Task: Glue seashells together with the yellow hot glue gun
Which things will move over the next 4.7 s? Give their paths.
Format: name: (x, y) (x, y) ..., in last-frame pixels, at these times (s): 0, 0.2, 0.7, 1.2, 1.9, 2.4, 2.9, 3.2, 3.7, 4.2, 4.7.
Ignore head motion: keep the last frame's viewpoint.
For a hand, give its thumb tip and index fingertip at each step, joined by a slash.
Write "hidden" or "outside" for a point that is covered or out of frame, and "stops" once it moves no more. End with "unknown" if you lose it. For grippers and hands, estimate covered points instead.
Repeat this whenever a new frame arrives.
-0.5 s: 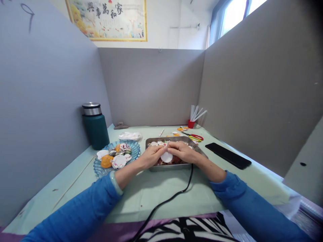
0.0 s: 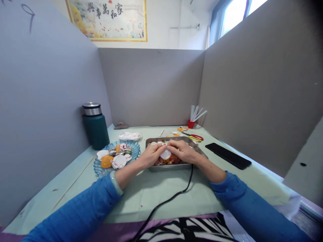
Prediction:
left hand: (167, 146)/(164, 155) (167, 147)/(166, 155) (168, 148)/(166, 157) (166, 147)/(163, 159) (167, 147)/(164, 159) (169, 150)/(165, 158) (166, 146)/(163, 161) stops

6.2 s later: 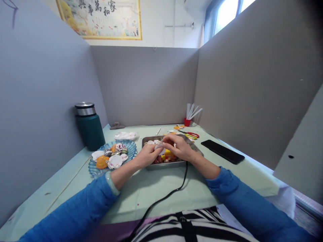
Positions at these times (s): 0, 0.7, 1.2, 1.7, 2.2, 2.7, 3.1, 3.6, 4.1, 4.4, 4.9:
left hand: (164, 147)/(161, 159) (165, 149)/(162, 160) (164, 148)/(161, 158) (164, 149)/(161, 160) (164, 149)/(161, 161) (162, 147)/(161, 158) (163, 147)/(162, 156) (161, 141)/(162, 152) (161, 142)/(160, 155) (160, 142)/(158, 156) (162, 144)/(161, 155)

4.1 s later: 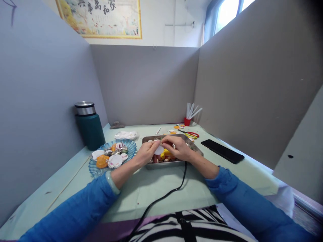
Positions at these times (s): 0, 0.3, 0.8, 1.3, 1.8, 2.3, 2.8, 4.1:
left hand: (161, 141)/(160, 155) (160, 142)/(158, 156) (162, 144)/(161, 154) (162, 145)/(158, 161) (162, 145)/(158, 159) (161, 143)/(159, 157) (162, 143)/(161, 148) (157, 139)/(161, 148)

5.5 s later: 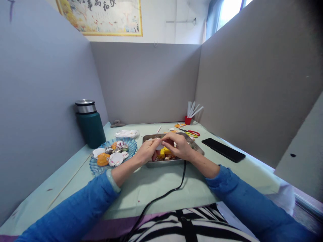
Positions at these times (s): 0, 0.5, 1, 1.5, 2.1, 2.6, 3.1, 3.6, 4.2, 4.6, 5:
white glued seashell cluster: (159, 146) (160, 148) (160, 145) (160, 146) (160, 147) (159, 146) (160, 146) (160, 145) (158, 139) (161, 143) (160, 142)
right hand: (164, 144)/(162, 143) (164, 144)/(163, 144) (165, 141)/(164, 142) (164, 142)/(163, 142) (164, 142)/(163, 142) (164, 142)/(162, 141) (165, 141)/(162, 140) (165, 141)/(165, 145) (164, 142)/(164, 140) (163, 148)/(159, 142) (161, 148)/(156, 139)

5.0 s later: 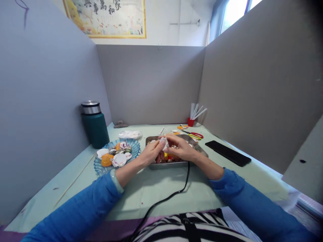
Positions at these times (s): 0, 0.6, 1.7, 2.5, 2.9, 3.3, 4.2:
white glued seashell cluster: (164, 144) (125, 147) stops
yellow hot glue gun: (167, 154) (167, 154) (172, 144) (184, 127) (184, 127) (178, 129) (179, 131)
left hand: (164, 141)/(164, 153) (166, 154)/(168, 157) (161, 138)/(161, 145) (162, 146)/(165, 145) (166, 144)/(167, 144) (169, 144)/(168, 144) (167, 138)/(165, 138)
right hand: (165, 150)/(160, 141) (128, 151)/(135, 148) (173, 149)/(170, 146) (178, 136)/(180, 138) (177, 136)/(176, 133) (171, 140)/(171, 136) (174, 143)/(171, 138)

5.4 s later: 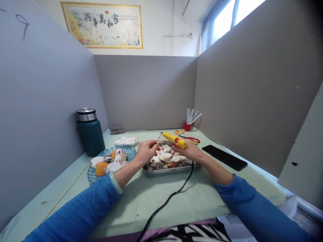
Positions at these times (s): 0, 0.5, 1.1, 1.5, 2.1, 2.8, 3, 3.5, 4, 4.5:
yellow hot glue gun: (175, 141) (171, 149) (171, 150) (171, 150) (170, 151) (178, 134) (179, 134) (178, 135) (176, 137) (179, 139)
small brownish seashell: (158, 143) (156, 142) (155, 140) (155, 140) (155, 140) (166, 144) (165, 144) (166, 145) (166, 146) (160, 143)
left hand: (159, 144)/(162, 146) (157, 143)/(159, 145) (156, 141)/(157, 142) (155, 140)/(157, 142) (155, 140)/(157, 142) (165, 146)/(168, 145) (165, 147)/(169, 145) (165, 147)/(169, 145) (165, 145)/(165, 147) (161, 143)/(161, 143)
right hand: (172, 148)/(173, 147) (179, 155)/(172, 152) (177, 156)/(172, 152) (177, 156)/(172, 152) (177, 156)/(171, 152) (171, 143)/(170, 143) (172, 143)/(171, 141) (171, 145)/(170, 143) (169, 147)/(168, 146) (176, 148)/(174, 148)

